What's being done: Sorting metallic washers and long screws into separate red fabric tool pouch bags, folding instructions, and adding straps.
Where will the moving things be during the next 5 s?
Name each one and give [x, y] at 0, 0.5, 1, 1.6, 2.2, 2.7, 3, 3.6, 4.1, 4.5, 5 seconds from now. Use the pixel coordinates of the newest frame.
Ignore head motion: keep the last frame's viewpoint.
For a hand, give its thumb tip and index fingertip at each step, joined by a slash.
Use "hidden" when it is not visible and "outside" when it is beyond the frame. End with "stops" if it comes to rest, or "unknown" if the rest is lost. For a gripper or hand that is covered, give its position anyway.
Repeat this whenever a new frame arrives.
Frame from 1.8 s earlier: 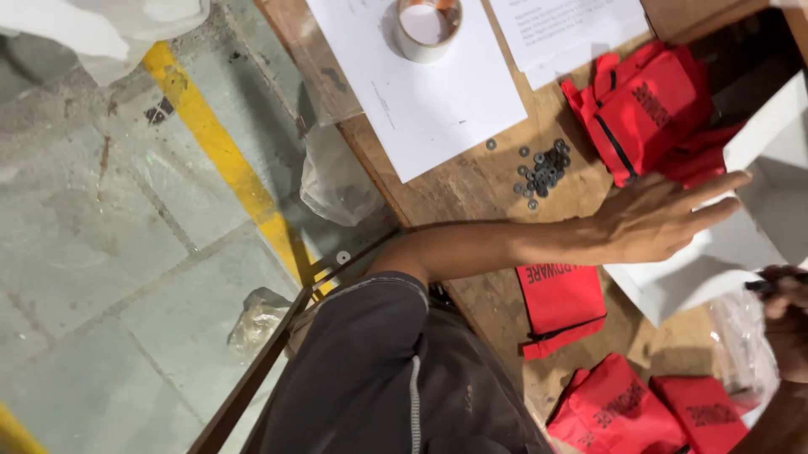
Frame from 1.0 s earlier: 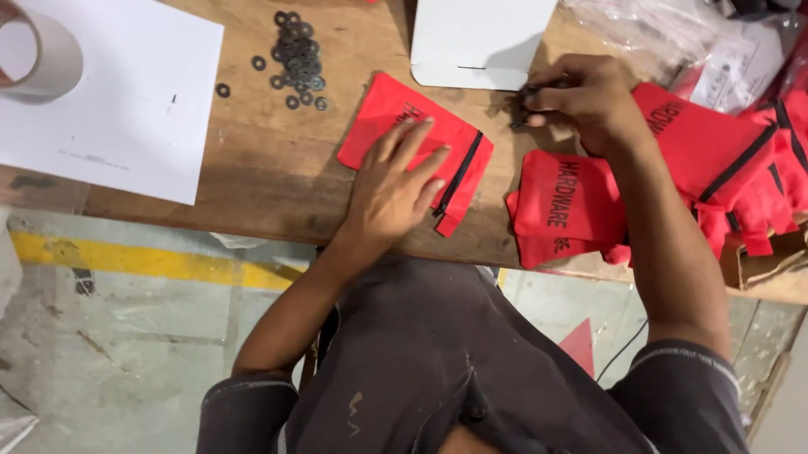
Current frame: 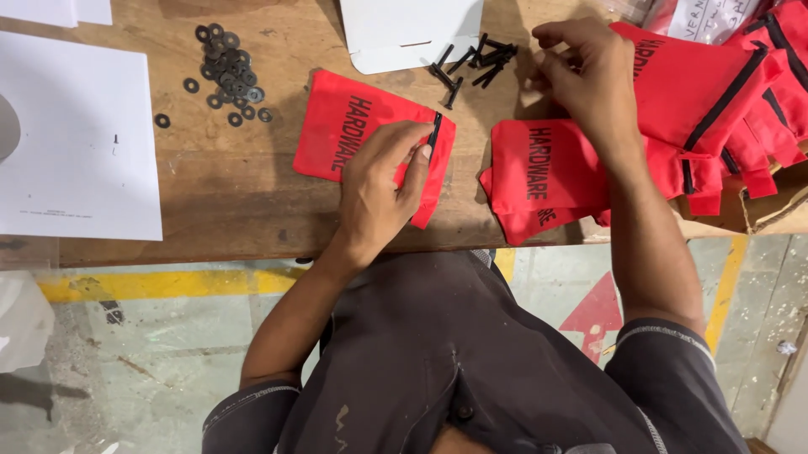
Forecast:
bunch of long black screws: [465, 76] [465, 76] [395, 185] [382, 163] [373, 163] [380, 161] stops
left hand: [425, 148]/[427, 126] [413, 139]/[434, 116] [355, 151]/[402, 133] [330, 137]/[380, 108] [322, 146]/[374, 115] [326, 146]/[380, 112] [324, 146]/[378, 113] [320, 145]/[377, 114] [324, 144]/[380, 112] stops
right hand: [538, 56]/[539, 29] [504, 106]/[497, 88] [437, 108]/[418, 92] [423, 79]/[427, 67] [429, 73]/[415, 58] [391, 123]/[389, 102] [440, 75]/[435, 62] [466, 91]/[456, 78] [417, 114]/[411, 102] [406, 116]/[398, 106] [395, 137]/[384, 112]

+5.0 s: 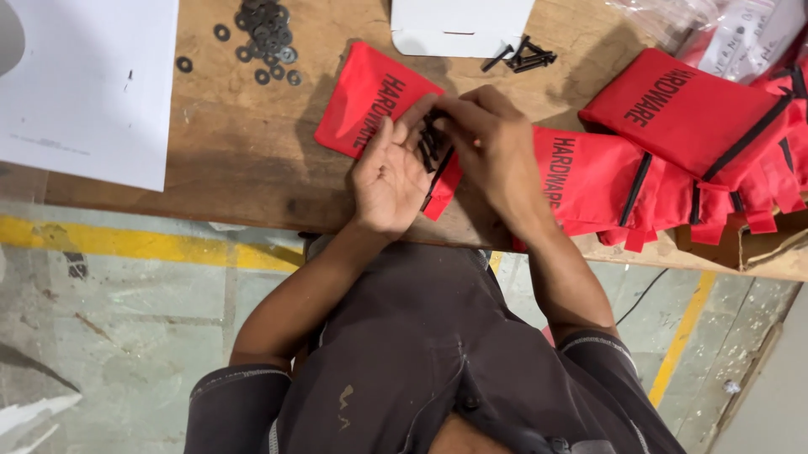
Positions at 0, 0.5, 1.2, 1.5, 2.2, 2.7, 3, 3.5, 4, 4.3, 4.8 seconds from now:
small bunch of long black screws: [532, 55] [532, 55] [557, 58] [577, 75] [571, 71] [558, 95] [550, 109] [509, 121] [518, 124] [515, 123] [508, 122]
right hand: [447, 123]/[442, 96] [550, 71]/[547, 39] [556, 60]/[560, 63] [588, 71]/[575, 68] [600, 60]/[563, 44] [534, 72]/[540, 66] [565, 100]/[551, 111] [513, 117]/[506, 123] [546, 108]/[521, 96] [562, 87]/[505, 89] [545, 87]/[502, 81]

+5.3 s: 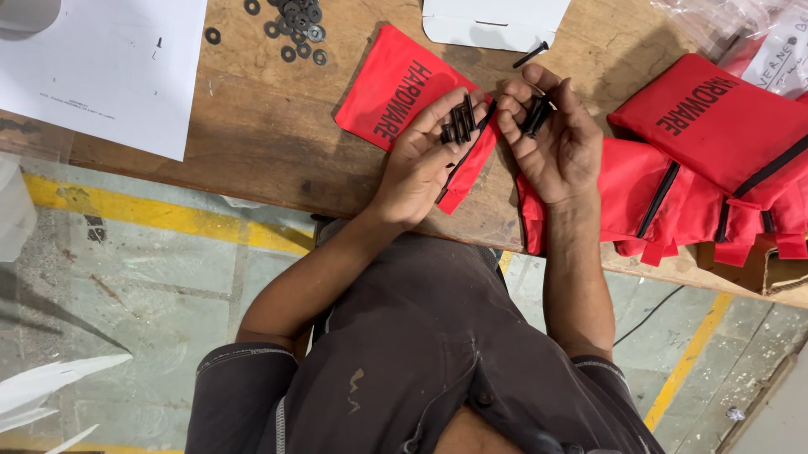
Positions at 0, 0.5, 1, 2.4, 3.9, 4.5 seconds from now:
red HARDWARE zip pouch: [400, 93] [400, 93] [400, 93] [400, 93] [448, 110] [463, 104]
bunch of long black screws: [460, 122] [461, 122] [459, 124] [507, 135] [510, 158] [513, 139]
small bunch of long black screws: [537, 115] [537, 116] [542, 117] [507, 135] [510, 158] [513, 139]
left hand: [459, 144]/[463, 92] [461, 145]/[466, 91] [452, 148]/[465, 93] [490, 122]/[520, 119] [495, 145]/[498, 130] [510, 143]/[516, 126]
right hand: [575, 83]/[531, 74] [591, 79]/[527, 72] [575, 102]/[533, 66] [552, 105]/[503, 88] [530, 130]/[501, 129] [572, 71]/[480, 107]

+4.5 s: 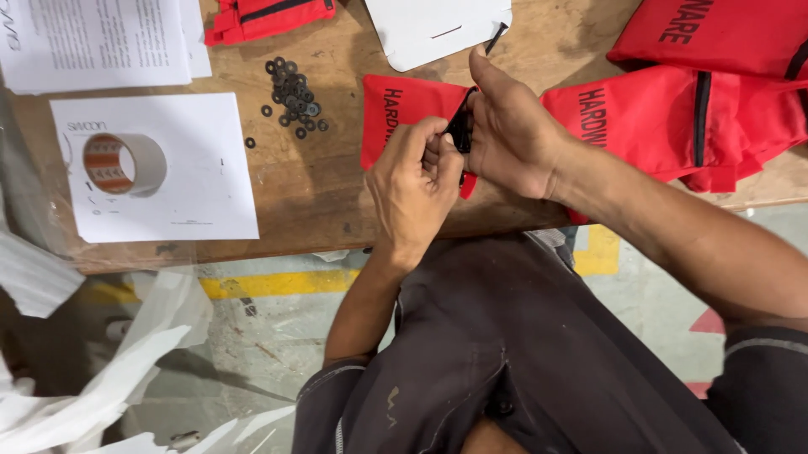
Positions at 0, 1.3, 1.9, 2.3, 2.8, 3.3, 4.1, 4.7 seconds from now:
red HARDWARE zip pouch: [414, 116] [425, 135] [424, 141] [428, 144] [430, 132] [433, 121] [437, 107] [482, 149]
left hand: [446, 139]/[441, 122] [436, 151]/[430, 133] [438, 156]/[435, 138] [442, 161]/[439, 143] [436, 144]/[430, 126] [431, 139]/[426, 116] [460, 167]/[463, 148] [471, 133]/[460, 97]
right hand: [479, 49]/[422, 114] outside outside outside [579, 138]/[579, 118] [517, 127]/[536, 74] [483, 159]/[492, 111] [524, 183]/[530, 164]

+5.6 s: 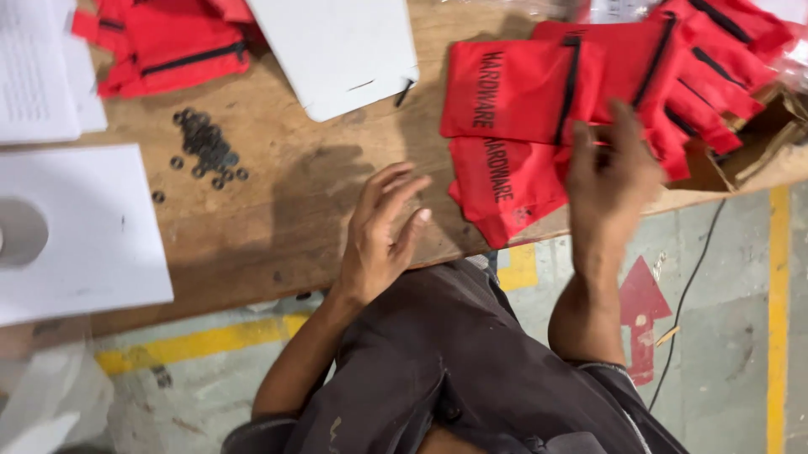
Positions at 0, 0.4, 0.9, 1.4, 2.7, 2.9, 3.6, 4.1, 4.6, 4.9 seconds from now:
left hand: [427, 211]/[424, 177] [543, 431]/[593, 399] outside/[497, 420] [515, 312]/[532, 370] [400, 199]/[383, 159] [400, 193]/[383, 154] [428, 164]/[423, 120] [433, 168]/[424, 130] stops
right hand: [584, 131]/[608, 108] [508, 181]/[507, 166] [469, 185]/[467, 185] [461, 182]/[463, 183] [440, 182]/[443, 168] [439, 177]/[442, 163] [464, 145]/[473, 123] [467, 158]/[480, 139] [472, 158]/[485, 142] [472, 163]/[482, 146]

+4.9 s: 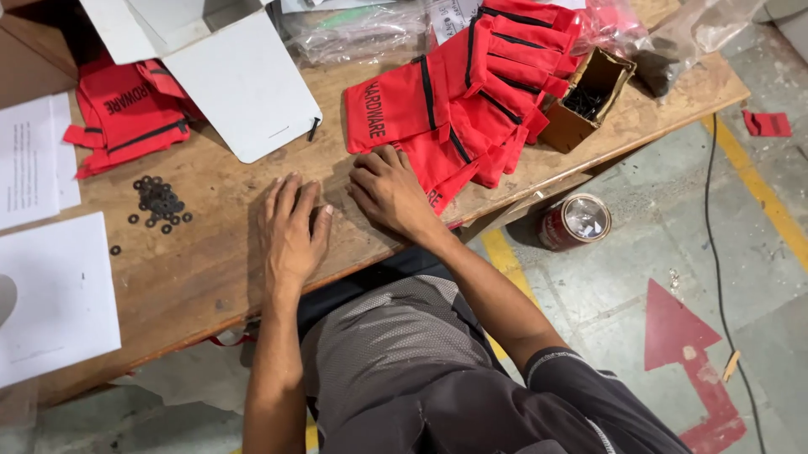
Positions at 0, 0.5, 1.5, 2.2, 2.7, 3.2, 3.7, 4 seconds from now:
left hand: [328, 207]/[313, 181] [326, 207]/[312, 181] [328, 207]/[314, 184] [333, 201]/[314, 178] [333, 198]/[315, 180] [339, 202]/[320, 182] [333, 205]/[315, 186] [343, 201]/[326, 178]
right hand: [351, 191]/[354, 178] [349, 190]/[352, 175] [351, 187]/[352, 175] [354, 179]/[356, 172] [370, 172]/[364, 169] [375, 176]/[368, 172] [348, 183]/[346, 173] [366, 177]/[365, 166]

